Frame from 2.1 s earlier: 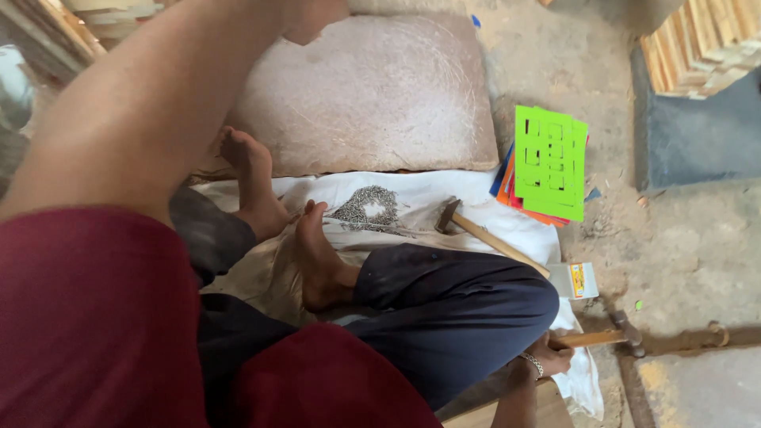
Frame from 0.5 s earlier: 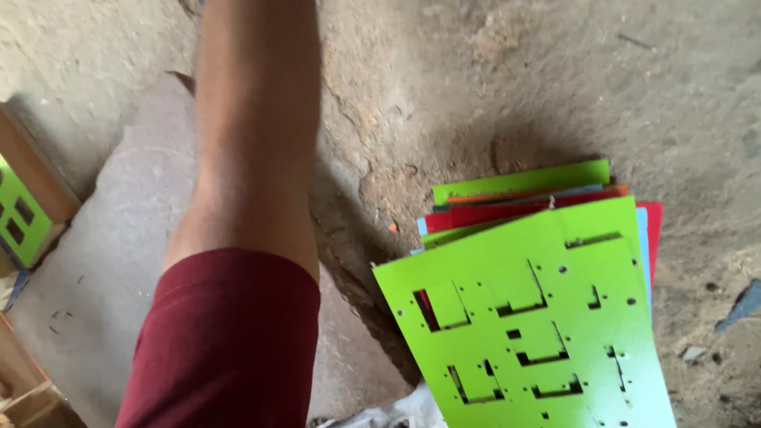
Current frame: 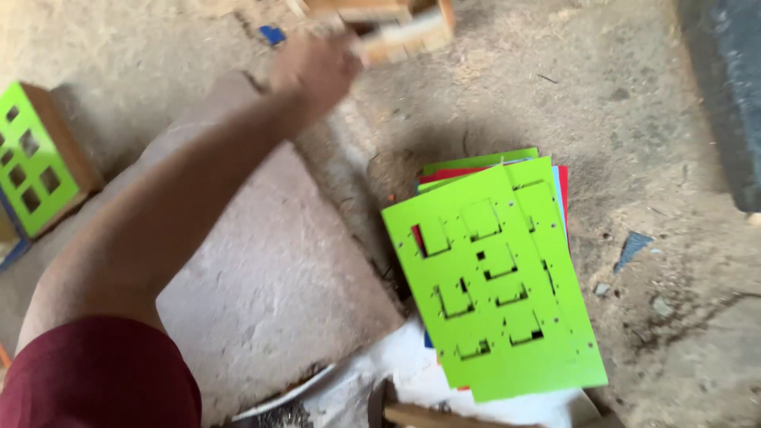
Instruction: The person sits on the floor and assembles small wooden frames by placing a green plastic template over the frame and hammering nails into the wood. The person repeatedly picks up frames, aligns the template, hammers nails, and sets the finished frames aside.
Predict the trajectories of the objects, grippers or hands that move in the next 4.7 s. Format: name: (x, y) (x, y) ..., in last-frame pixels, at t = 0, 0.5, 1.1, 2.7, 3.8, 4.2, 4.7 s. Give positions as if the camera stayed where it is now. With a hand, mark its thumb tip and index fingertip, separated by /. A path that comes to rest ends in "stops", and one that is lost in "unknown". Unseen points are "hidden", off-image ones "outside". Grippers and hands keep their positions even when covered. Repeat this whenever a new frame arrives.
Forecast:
ball-peen hammer with wooden handle: hidden hidden outside (478, 417) outside outside (112, 390)
rectangular wooden box frame: hidden outside (248, 172) (243, 297) (155, 329) (215, 272) (215, 274)
left hand: (358, 64)/(352, 52) (387, 87)/(352, 25) (262, 270)/(243, 236) (201, 280)/(206, 261) (137, 341)/(91, 293) (175, 301)/(153, 282) (176, 293)/(152, 287)

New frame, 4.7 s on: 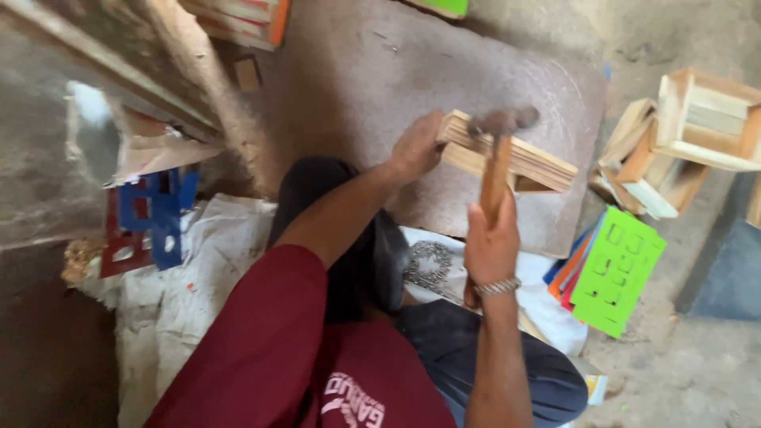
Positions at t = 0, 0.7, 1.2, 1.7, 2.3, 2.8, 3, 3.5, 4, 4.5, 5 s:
ball-peen hammer with wooden handle: (493, 184) (613, 263) (566, 223) (538, 251) (547, 248) stops
rectangular wooden box frame: (505, 157) (505, 148) (510, 147) (408, 148) (441, 160) (453, 163) (453, 163) (453, 163) (455, 159) (456, 161) (449, 162)
green plastic template with cutouts: (616, 270) (616, 270) (616, 270) (616, 270) (616, 265) (534, 179) (467, 163) (456, 151) (456, 157) stops
left hand: (449, 138)/(447, 122) (525, 136)/(526, 125) (516, 142)/(518, 127) (383, 130)/(369, 129) (420, 199)/(429, 189) (424, 114)/(421, 107) (413, 110)/(411, 104) (417, 103)/(421, 88) (412, 106)/(411, 103) (400, 133)/(396, 138) (411, 143)/(406, 130)
right hand: (476, 203)/(506, 182) (566, 289)/(627, 276) (538, 251)/(591, 235) (530, 254)/(535, 242) (581, 271)/(598, 273) (506, 240)/(521, 226) (462, 213)/(471, 192) (467, 212)/(492, 180) (472, 214)/(492, 189) (472, 216)/(502, 194) (482, 234)/(519, 207)

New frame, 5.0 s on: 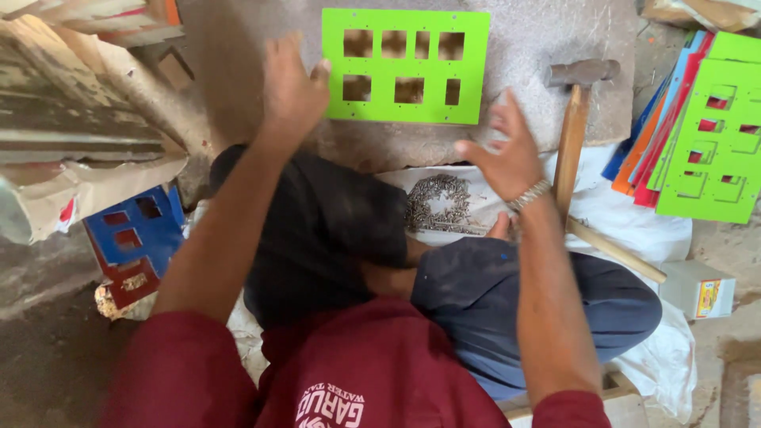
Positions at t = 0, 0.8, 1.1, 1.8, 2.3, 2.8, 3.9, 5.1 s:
ball-peen hammer with wooden handle: (572, 133) (558, 138) (550, 130) (561, 109) (552, 108) (506, 53) (661, 33) (538, 141)
small metal nail: hidden hidden (425, 151) outside (456, 8) stops
left hand: (325, 67)/(310, 55) (430, 208)/(427, 201) (425, 150)/(428, 146) (444, 0)/outside (449, 15)/(460, 2) (447, 14)/outside (439, 7)/outside (425, 216)/(429, 213)
right hand: (462, 145)/(508, 90) (529, 172)/(544, 160) (528, 160)/(534, 147) (534, 144)/(534, 139) (520, 157)/(540, 133) (487, 126)/(516, 78) (555, 110)/(605, 66) (522, 174)/(557, 142)

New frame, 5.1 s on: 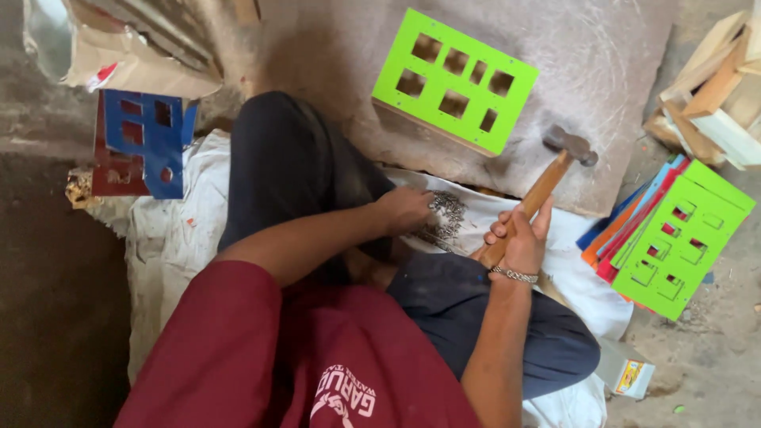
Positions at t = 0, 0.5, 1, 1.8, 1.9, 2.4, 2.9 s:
ball-peen hammer with wooden handle: (537, 193) (542, 193) (545, 176) (491, 72) (487, 52) (472, 37) (494, 2)
left hand: (419, 224)/(422, 222) (444, 194)/(446, 195) (438, 13)/(446, 6) (441, 17)/outside (441, 15)/outside (442, 14)/outside (436, 13)/outside
right hand: (519, 213)/(550, 199) (521, 208)/(552, 192) (528, 192)/(552, 172) (467, 128)/(500, 87) (463, 112)/(493, 69) (457, 97)/(480, 50) (474, 81)/(499, 28)

